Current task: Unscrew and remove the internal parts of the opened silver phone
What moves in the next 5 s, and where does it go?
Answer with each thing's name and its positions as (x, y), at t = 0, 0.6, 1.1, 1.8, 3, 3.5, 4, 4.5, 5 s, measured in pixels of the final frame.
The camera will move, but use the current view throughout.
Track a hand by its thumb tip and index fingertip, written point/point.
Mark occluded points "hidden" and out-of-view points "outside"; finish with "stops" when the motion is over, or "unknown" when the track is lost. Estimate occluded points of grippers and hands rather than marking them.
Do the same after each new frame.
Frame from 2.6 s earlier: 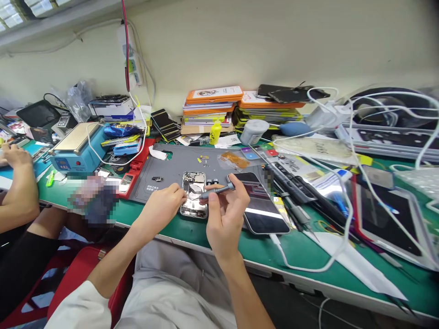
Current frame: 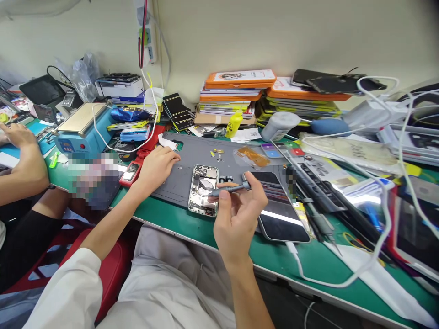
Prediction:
grey precision screwdriver: (230, 189) (211, 190) (201, 194) (215, 190) (205, 194) (215, 190) (219, 191) stops
left hand: (176, 159)/(179, 163) (191, 189)/(191, 192) (191, 190)/(191, 193) (193, 198)/(191, 201) (185, 186)/(180, 197) (191, 194)/(191, 199) (192, 197)/(194, 201) stops
right hand: (222, 193)/(243, 173) (203, 198)/(214, 175) (205, 202)/(200, 177) (206, 195)/(225, 174) (198, 200)/(202, 181) (205, 196)/(222, 174) (209, 195)/(225, 174) (208, 195)/(223, 174) (210, 194)/(227, 174)

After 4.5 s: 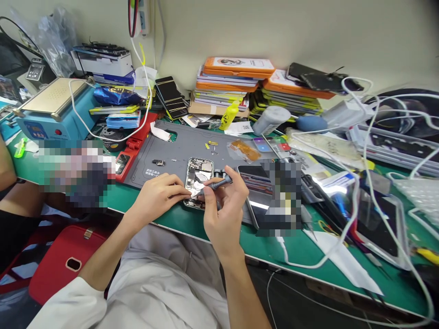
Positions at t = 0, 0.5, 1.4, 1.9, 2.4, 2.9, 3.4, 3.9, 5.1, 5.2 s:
grey precision screwdriver: (217, 185) (219, 184) (211, 186) (218, 184) (226, 185) (228, 184) (227, 185) (229, 185) (216, 186) (219, 186)
left hand: (188, 193)/(189, 197) (189, 193)/(187, 197) (188, 193)/(187, 198) (189, 194)/(187, 197) (188, 194)/(185, 197) (168, 165)/(166, 168) (170, 162)/(171, 167) (166, 163)/(171, 166) (182, 194)/(183, 197) (182, 192)/(185, 196)
right hand: (206, 190)/(223, 168) (208, 189)/(228, 168) (200, 191)/(216, 168) (208, 189)/(227, 167) (219, 189)/(242, 169) (220, 191)/(242, 170) (217, 191)/(240, 169) (221, 191)/(242, 169) (210, 192)/(228, 170) (212, 190)/(232, 169)

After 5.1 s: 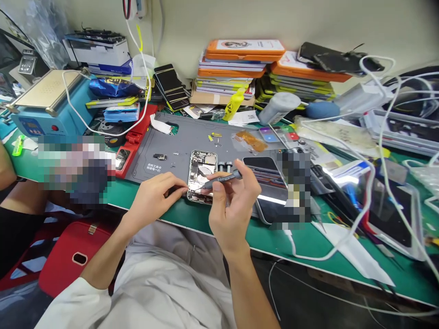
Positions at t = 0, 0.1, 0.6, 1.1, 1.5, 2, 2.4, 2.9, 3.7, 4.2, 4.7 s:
grey precision screwdriver: (221, 180) (224, 180) (215, 174) (205, 174) (204, 172) (213, 171) (217, 172) (218, 172) (216, 172) (215, 173) (211, 173)
left hand: (185, 189)/(186, 192) (184, 187)/(187, 190) (181, 185)/(184, 188) (181, 185)/(183, 188) (180, 184)/(183, 188) (183, 183)/(189, 180) stops
right hand: (214, 186)/(233, 163) (216, 185)/(238, 162) (206, 182)/(224, 158) (197, 181)/(207, 157) (201, 182)/(207, 154) (202, 179)/(223, 154) (210, 180)/(227, 156) (209, 179)/(225, 155) (209, 179)/(222, 156) (209, 180)/(220, 157) (207, 183)/(221, 152)

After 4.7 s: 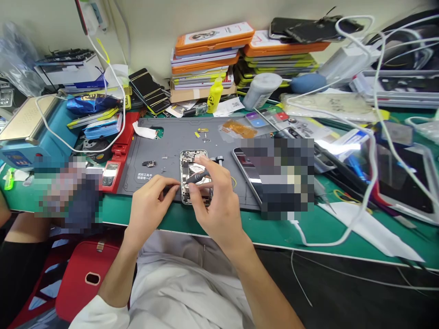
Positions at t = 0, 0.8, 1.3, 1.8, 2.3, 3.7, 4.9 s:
grey precision screwdriver: (198, 177) (206, 179) (233, 176) (215, 175) stops
dark grey precision screwdriver: (217, 170) (217, 170) (217, 170) (218, 174) (240, 178) (180, 191) (203, 190)
left hand: (176, 186)/(179, 187) (176, 186)/(178, 191) (163, 180)/(166, 187) (153, 180)/(155, 182) (147, 180)/(158, 178) (175, 192)/(177, 195) (183, 198)/(182, 199)
right hand: (197, 186)/(201, 155) (199, 186)/(216, 156) (230, 166)/(223, 168) (218, 163)/(220, 171) (251, 166)/(252, 167) (199, 193)/(189, 170) (202, 194)/(218, 165)

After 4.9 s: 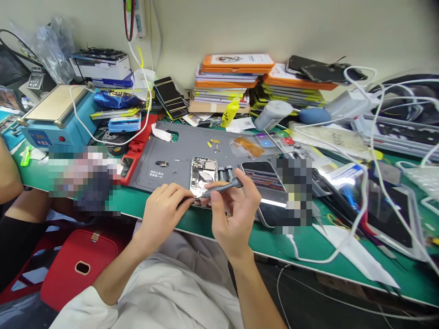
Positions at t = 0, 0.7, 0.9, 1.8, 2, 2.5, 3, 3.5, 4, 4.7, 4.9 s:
dark grey precision screwdriver: (223, 187) (237, 195) (237, 195) (208, 195) (209, 194) (210, 194) (208, 193) (208, 193) (208, 192) (216, 189) (243, 193)
left hand: (191, 197)/(190, 199) (159, 176)/(161, 176) (161, 177)/(163, 177) (165, 175)/(163, 177) (164, 175)/(163, 177) (169, 196)/(172, 196) (156, 204)/(158, 205) (165, 175)/(167, 176) (162, 175)/(168, 176) (161, 175)/(165, 176) (159, 175)/(164, 176)
right hand: (213, 195)/(233, 171) (222, 199)/(254, 178) (223, 198)/(253, 179) (203, 191)/(200, 193) (201, 192)/(200, 193) (203, 193)/(202, 192) (203, 194)/(202, 192) (203, 193)/(201, 191) (203, 192)/(200, 191) (209, 187)/(204, 180) (231, 186)/(230, 177)

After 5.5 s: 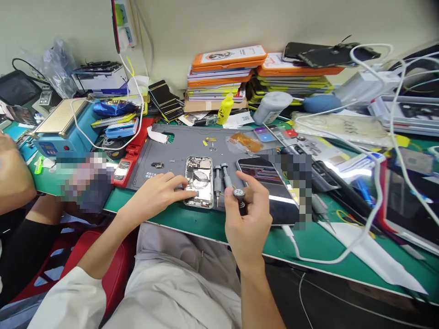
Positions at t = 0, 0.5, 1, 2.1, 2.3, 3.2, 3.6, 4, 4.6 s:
dark grey precision screwdriver: (240, 197) (246, 196) (253, 188) (200, 184) (189, 186) stops
small silver metal plate: (193, 194) (175, 178) (152, 176) stops
left hand: (180, 194)/(194, 195) (174, 178)/(177, 179) (149, 173)/(152, 172) (150, 173)/(155, 170) (150, 173)/(156, 170) (177, 186)/(185, 186) (175, 186)/(183, 186) (174, 186)/(182, 186) (173, 187)/(180, 182)
right hand: (228, 187)/(233, 175) (233, 189)/(242, 173) (240, 192)/(260, 169) (193, 192)/(201, 173) (185, 194)/(186, 173) (190, 195)/(189, 175) (193, 195)/(182, 177) (192, 193)/(188, 172) (196, 195)/(189, 173)

